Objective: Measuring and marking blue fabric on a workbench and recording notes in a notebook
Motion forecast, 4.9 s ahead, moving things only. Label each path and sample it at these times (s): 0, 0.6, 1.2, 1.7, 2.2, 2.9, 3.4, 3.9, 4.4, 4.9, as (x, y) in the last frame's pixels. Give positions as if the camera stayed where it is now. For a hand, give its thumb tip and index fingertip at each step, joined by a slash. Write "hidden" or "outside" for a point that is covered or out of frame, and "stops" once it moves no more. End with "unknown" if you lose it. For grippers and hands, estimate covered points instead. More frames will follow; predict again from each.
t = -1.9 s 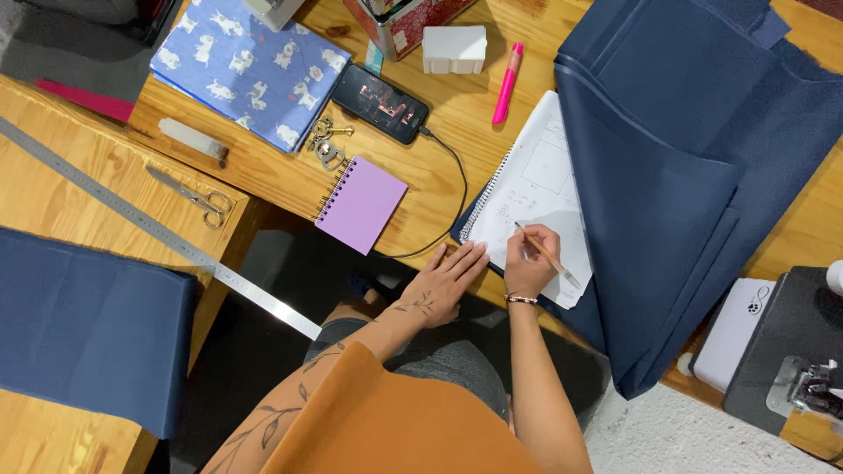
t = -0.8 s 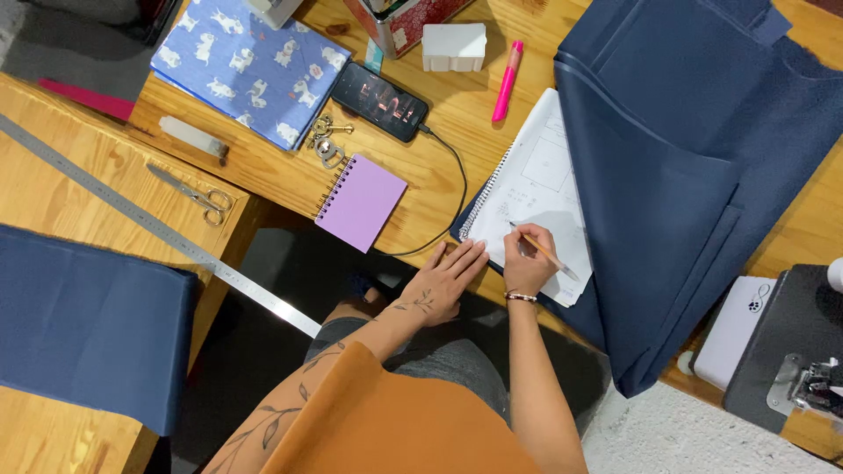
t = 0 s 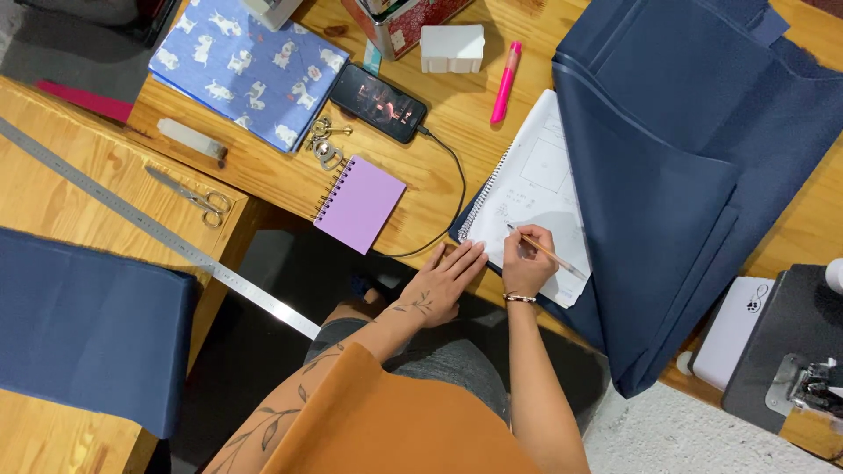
orange ballpoint pen: (545, 252) (548, 250) (488, 267) (489, 284) (547, 305) (493, 298) (499, 317) (431, 398) (213, 291) (170, 223)
large white spiral notebook: (536, 199) (537, 198) (533, 197) (527, 206) (538, 189) (526, 212) (528, 220) (364, 185) (112, 152) (124, 109)
left hand: (450, 307)/(485, 256) (451, 308)/(486, 256) (451, 279)/(467, 268) (417, 296)/(425, 286) (456, 215)/(490, 230) (485, 223)/(484, 220) (472, 224)/(475, 224) (310, 299)/(334, 258) (114, 283)/(150, 232) (106, 234)/(162, 197)
right hand: (517, 232)/(520, 231) (519, 232)/(521, 233) (466, 257)/(495, 221) (481, 250)/(489, 229) (546, 246)/(548, 240) (474, 261)/(487, 248) (492, 260)/(490, 263) (427, 327)/(400, 290) (150, 281)/(155, 283) (137, 217)/(131, 215)

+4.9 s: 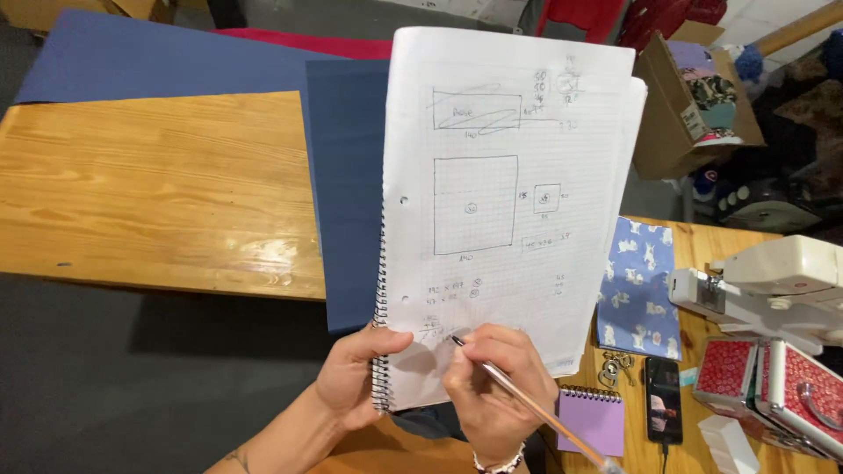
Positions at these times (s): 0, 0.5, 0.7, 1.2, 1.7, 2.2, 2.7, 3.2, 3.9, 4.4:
orange ballpoint pen: (533, 406) (512, 403) (528, 392) (498, 399) (484, 388) (491, 388) (511, 397) (502, 396) (513, 394) (495, 395)
large white spiral notebook: (501, 221) (484, 222) (485, 216) (483, 215) (481, 211) (482, 209) (479, 209) (480, 211) (468, 206) (470, 204)
left hand: (410, 338)/(457, 308) (402, 337)/(449, 305) (398, 336)/(447, 306) (396, 326)/(447, 294) (393, 324)/(440, 289) (397, 326)/(442, 298) (389, 322)/(438, 291) (390, 327)/(435, 299) (381, 321)/(438, 291) (380, 319)/(430, 288)
right hand: (463, 347)/(467, 349) (441, 342)/(449, 345) (447, 346)/(455, 348) (444, 355)/(456, 360) (430, 340)/(440, 345) (438, 338)/(445, 343) (449, 346)/(457, 350) (451, 347)/(451, 348) (467, 350)/(482, 354) (436, 354)/(446, 358)

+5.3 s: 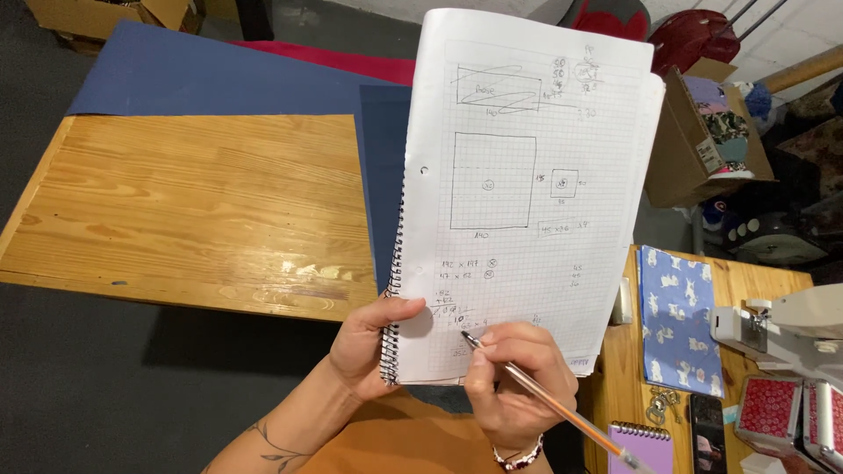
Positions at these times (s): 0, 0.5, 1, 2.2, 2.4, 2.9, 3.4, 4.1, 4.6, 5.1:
orange ballpoint pen: (551, 402) (567, 410) (572, 412) (637, 407) (641, 386) (663, 329) outside hidden hidden hidden
large white spiral notebook: (518, 201) (519, 203) (520, 204) (521, 205) (514, 212) (525, 228) (784, 402) (740, 383) hidden hidden
long blue fabric strip: (382, 171) (382, 171) (382, 171) (382, 171) (382, 171) (382, 171) (382, 171) (382, 171) (114, 233) (114, 235)
left hand: (423, 304)/(472, 282) (423, 307)/(467, 285) (425, 307)/(472, 286) (430, 320)/(472, 280) (431, 320)/(473, 279) (454, 331)/(491, 291) (705, 416)/(701, 379) (481, 341)/(489, 331) (299, 340)/(298, 324) (301, 369)/(301, 356)
right hand: (484, 348)/(489, 351) (504, 354)/(517, 364) (511, 362)/(522, 369) (579, 339)/(580, 336) (613, 319)/(601, 308) (633, 298)/(620, 275) outside (739, 373)/(749, 372) (402, 260)/(418, 239) (426, 255)/(437, 250)

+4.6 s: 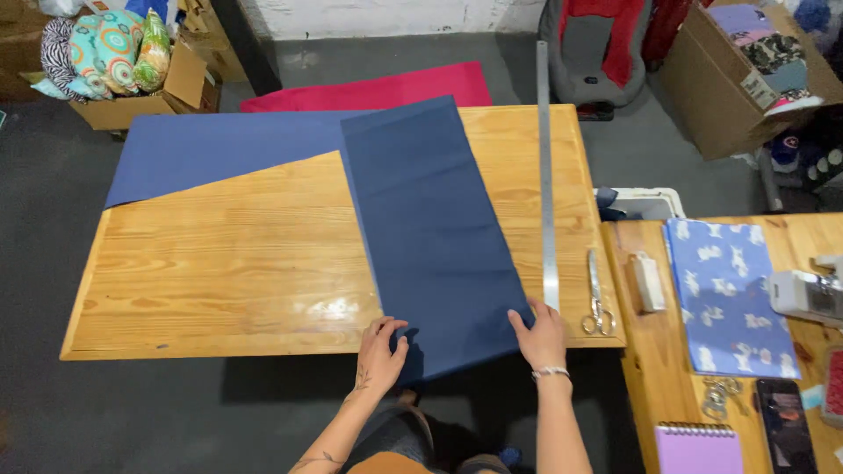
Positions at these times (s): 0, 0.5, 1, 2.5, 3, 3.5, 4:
long blue fabric strip: (428, 217) (396, 213) (408, 239) (420, 253) (424, 255) (428, 256) (431, 258)
left hand: (405, 339)/(407, 326) (395, 364)/(395, 353) (409, 396)/(407, 385) (406, 378)/(412, 383) (406, 378)/(411, 379) (406, 377)/(414, 384) (405, 377)/(414, 389)
right hand: (514, 315)/(531, 303) (527, 320)/(536, 320) (538, 336)/(546, 333) stops

